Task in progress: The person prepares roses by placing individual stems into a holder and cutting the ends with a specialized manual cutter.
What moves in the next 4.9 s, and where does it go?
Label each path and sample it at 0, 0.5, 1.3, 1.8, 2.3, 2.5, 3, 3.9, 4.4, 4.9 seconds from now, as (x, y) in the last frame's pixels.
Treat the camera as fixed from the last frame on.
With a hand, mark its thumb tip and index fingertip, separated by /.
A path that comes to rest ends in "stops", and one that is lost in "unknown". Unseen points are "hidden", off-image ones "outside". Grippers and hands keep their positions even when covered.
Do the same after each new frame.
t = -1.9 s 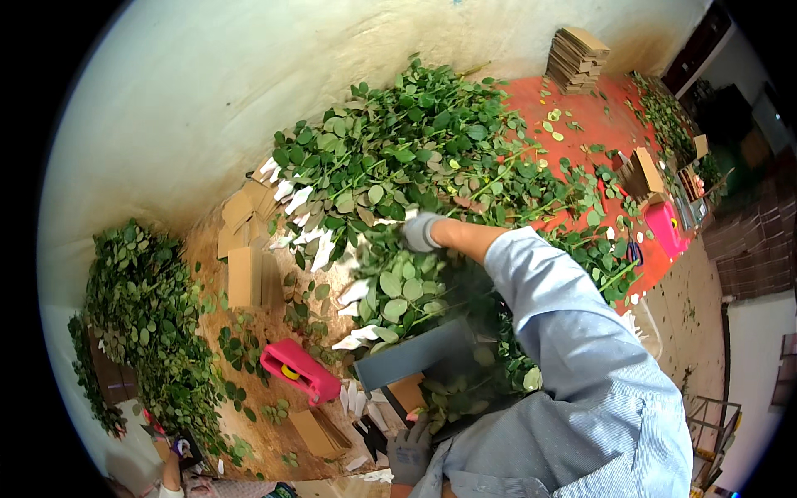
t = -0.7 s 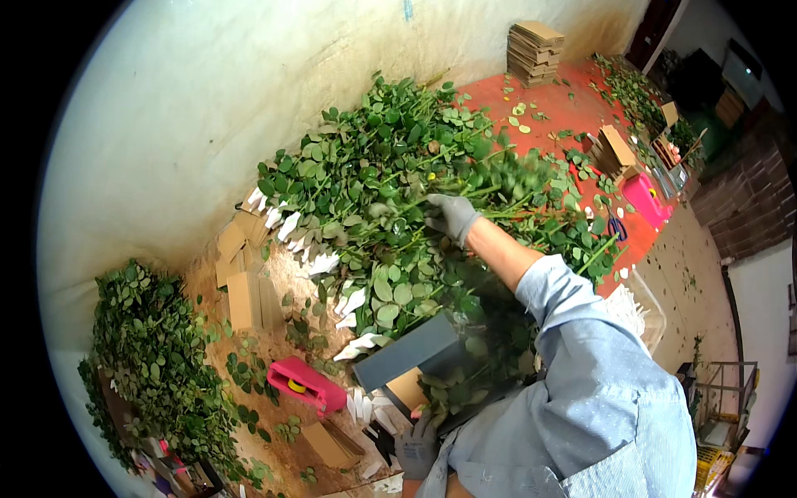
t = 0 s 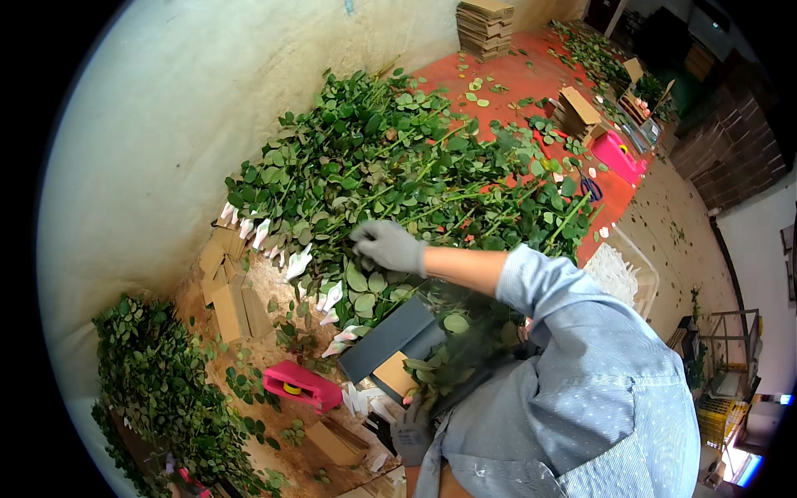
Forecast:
leafy long-stemmed rose: hidden hidden hidden (397, 268) (409, 258) (362, 211) (470, 317) (472, 325) (467, 325) (466, 321)
left hand: (427, 419)/(423, 405) (433, 418)/(424, 404) (439, 414)/(428, 405) (437, 412)/(424, 409) (428, 415)/(426, 407) (428, 413)/(425, 403) (429, 412)/(427, 402) (435, 412)/(427, 401) (395, 392)/(390, 390) (366, 422)/(362, 416)
right hand: (358, 240)/(354, 238) (375, 240)/(371, 237) (380, 252)/(369, 242) (382, 272)/(376, 266) (396, 254)/(394, 249) (387, 202)/(359, 193) (476, 312)/(460, 310) (422, 372)/(401, 372) (418, 367)/(396, 367) (416, 366)/(397, 365)

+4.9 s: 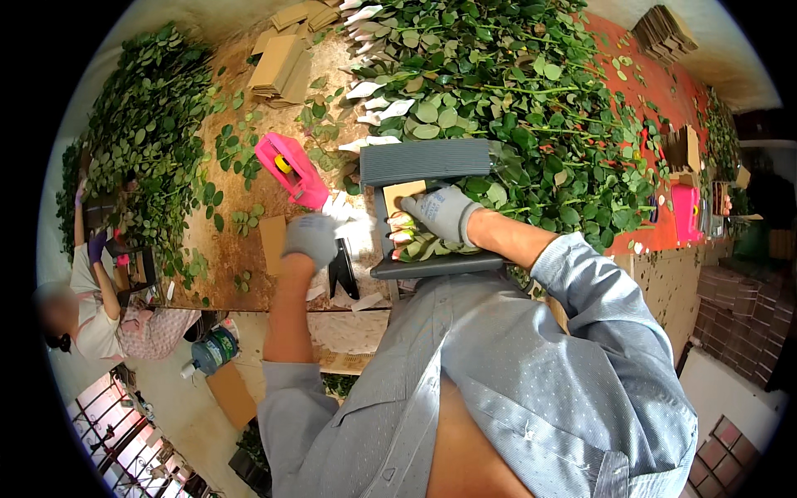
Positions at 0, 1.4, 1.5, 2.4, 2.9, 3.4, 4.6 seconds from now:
leafy long-stemmed rose: hidden hidden hidden (482, 46) outside (511, 192) (502, 199)
left hand: (332, 241)/(331, 233) (397, 280)/(405, 241) (401, 280)/(406, 240) (393, 277)/(406, 247) (404, 274)/(407, 232) (407, 268)/(414, 237) (408, 267)/(415, 235)
right hand: (422, 216)/(405, 204) (423, 72)/(439, 56) (426, 88)/(444, 80) (465, 58)/(463, 52) outside (520, 196)/(513, 189) (424, 200)/(418, 187)

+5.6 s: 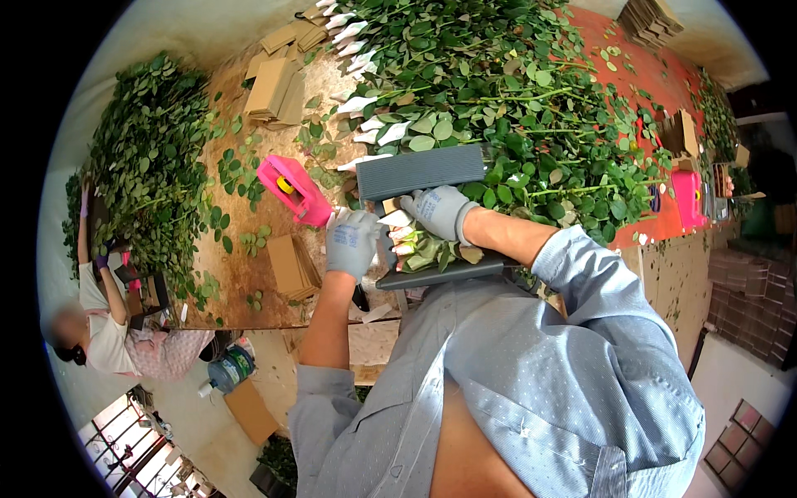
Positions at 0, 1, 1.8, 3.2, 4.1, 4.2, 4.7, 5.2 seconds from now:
leafy long-stemmed rose: hidden hidden (438, 13) outside hidden hidden hidden hidden
bunch of leafy roses: hidden hidden hidden hidden (431, 10) (434, 19) (460, 45) (460, 45)
left hand: (374, 227)/(373, 224) (401, 262)/(411, 236) (399, 282)/(406, 255) (405, 278)/(411, 251) (403, 273)/(406, 251) (403, 271)/(406, 248) (402, 265)/(404, 243) (404, 274)/(405, 252)
right hand: (419, 212)/(411, 205) (417, 225)/(411, 216) (401, 21)/(397, 14) outside (414, 17)/(411, 1) (421, 22)/(420, 17) (446, 103)/(445, 77) outside

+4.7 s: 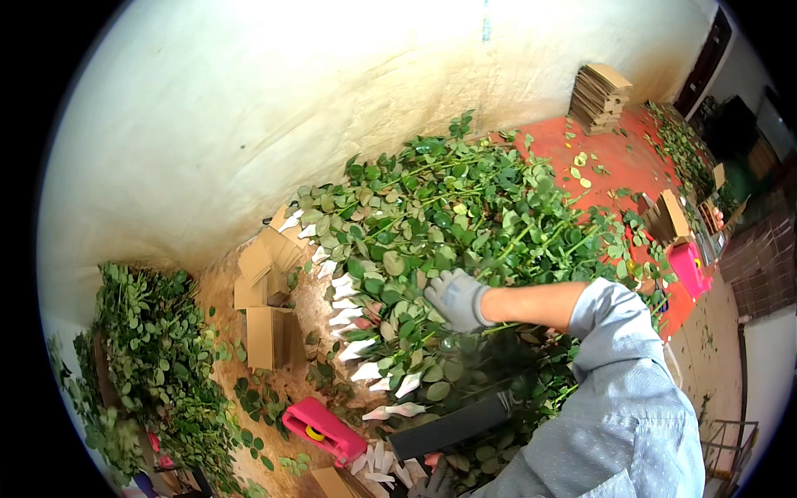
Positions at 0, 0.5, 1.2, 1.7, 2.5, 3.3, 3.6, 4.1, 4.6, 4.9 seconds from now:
leafy long-stemmed rose: hidden hidden hidden hidden hidden hidden hidden (412, 218) (482, 298) (530, 386)
bunch of leafy roses: hidden (405, 185) (415, 207) (477, 259) hidden hidden hidden hidden hidden hidden
left hand: (446, 475)/(443, 456) (450, 480)/(446, 461) (453, 479)/(447, 460) (446, 484)/(445, 466) (444, 481)/(445, 464) (451, 487)/(450, 467) (454, 487)/(449, 468) (455, 497)/(455, 476) (453, 479)/(451, 458) (453, 467)/(449, 448)
right hand: (447, 324)/(437, 292) (370, 197)/(374, 159) (386, 226)/(377, 214) (472, 337)/(456, 311) (415, 247)/(402, 228) (465, 289)/(462, 281) (392, 187)/(393, 184) (386, 222)/(382, 218) (497, 306)/(467, 287) (544, 391)/(537, 379)

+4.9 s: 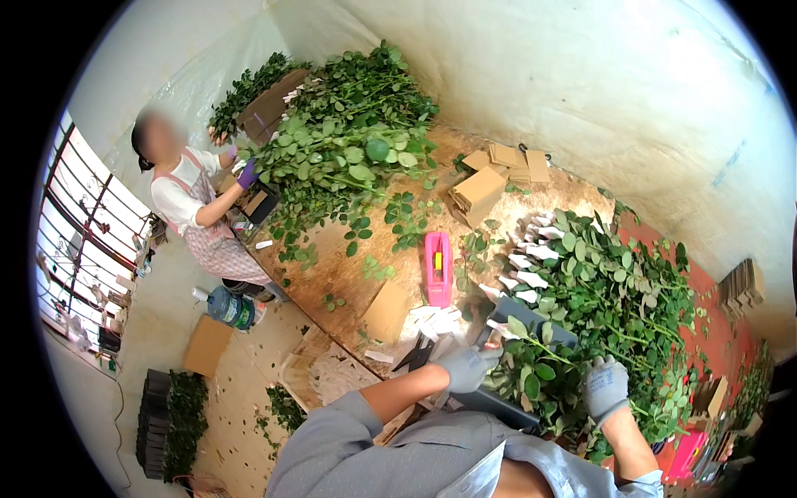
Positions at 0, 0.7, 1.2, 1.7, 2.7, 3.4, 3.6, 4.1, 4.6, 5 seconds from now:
dark grey corrugated wrapping sheet: (528, 334) (528, 334) (528, 334) (528, 334) (528, 334) (528, 334) (528, 334) (528, 334) (504, 390) (490, 402)
leafy long-stemmed rose: (585, 367) (561, 378) (566, 382) (553, 383) (549, 374) (563, 382) (562, 380) hidden hidden hidden
left hand: (480, 374)/(491, 362) (481, 374)/(491, 364) (482, 369)/(494, 359) (475, 368)/(488, 360) (472, 330)/(468, 328) (469, 350)/(475, 337) (488, 386)/(496, 370) (471, 374)/(474, 358) (451, 394)/(444, 363) (444, 402)/(449, 380)
right hand: (590, 377)/(591, 369) (558, 375)/(558, 362) (523, 352)/(525, 345) (499, 347)/(500, 347) (493, 334)/(480, 336) (512, 349)/(513, 337) (509, 349)/(511, 338) (515, 358)/(516, 344) (507, 357)/(512, 348) (494, 374)/(502, 361)

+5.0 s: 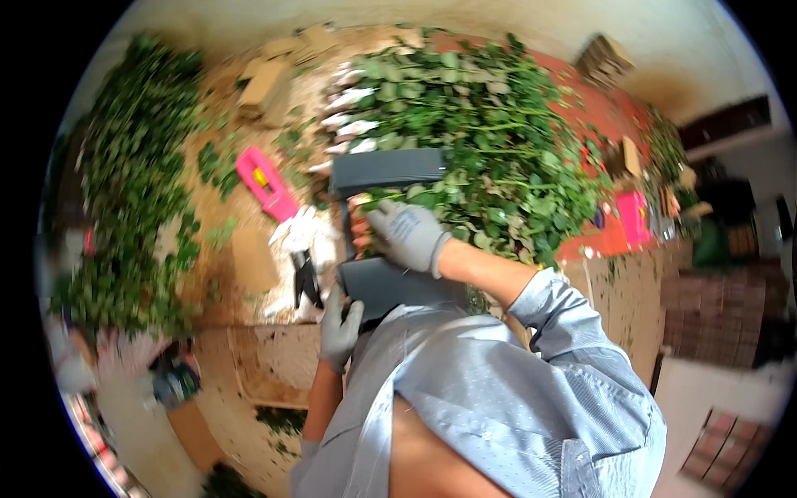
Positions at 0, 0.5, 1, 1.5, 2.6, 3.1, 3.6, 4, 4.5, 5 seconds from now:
dark grey corrugated wrapping sheet: (398, 271) (389, 242) (389, 222) (386, 214) stops
brown cardboard piece: (253, 259) (253, 259) (253, 259) (253, 259) (247, 249) (240, 240) (383, 215) (374, 222) (375, 226) (355, 229)
left hand: (357, 304)/(345, 280) (338, 280)/(340, 269) (372, 244)/(370, 226) (373, 247)/(370, 232) (269, 264)/(237, 258) (263, 250)/(221, 246) (378, 223)/(378, 214) (371, 229)/(370, 224) (363, 246)/(357, 235) (358, 270)/(359, 248)
right hand: (375, 242)/(374, 224) (411, 225)/(402, 214) (383, 202)/(374, 185) (373, 220)/(369, 208) (390, 217)/(372, 200) (393, 212)/(375, 197) (389, 219)/(376, 200) (388, 217)/(381, 208) (383, 215)/(399, 221) (366, 218)/(367, 211)

